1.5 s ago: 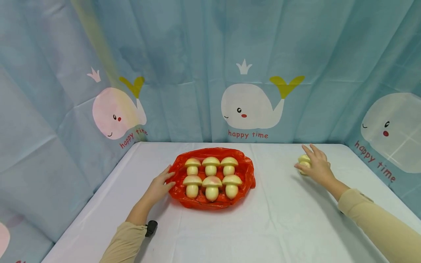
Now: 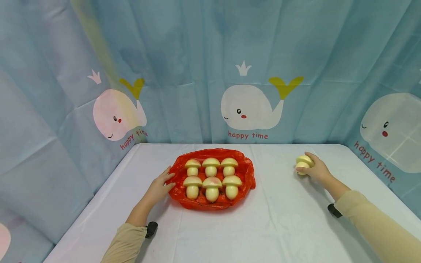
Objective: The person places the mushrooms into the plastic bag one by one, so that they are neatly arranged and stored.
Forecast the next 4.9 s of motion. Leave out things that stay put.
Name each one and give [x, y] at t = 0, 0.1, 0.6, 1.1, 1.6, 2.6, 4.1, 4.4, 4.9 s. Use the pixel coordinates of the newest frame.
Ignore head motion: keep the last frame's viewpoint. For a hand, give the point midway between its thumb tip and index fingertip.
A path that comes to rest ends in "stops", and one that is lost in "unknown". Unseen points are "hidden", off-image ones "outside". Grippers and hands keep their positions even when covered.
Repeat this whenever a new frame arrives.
cream toy mushroom: [303, 164] [302, 164] [296, 161] [288, 161] [277, 163] [245, 162] [238, 176] stops
right hand: [300, 160] [298, 160] [291, 158] [284, 158] [272, 160] [238, 161] [232, 173] [226, 165] [223, 161]

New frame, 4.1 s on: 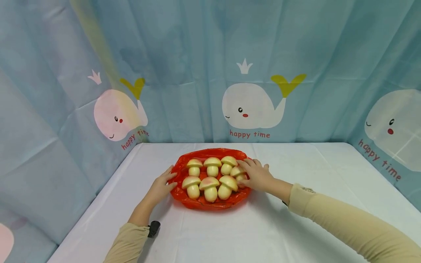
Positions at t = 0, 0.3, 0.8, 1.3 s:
right hand: [234, 173] [227, 164] [225, 161] [223, 160]

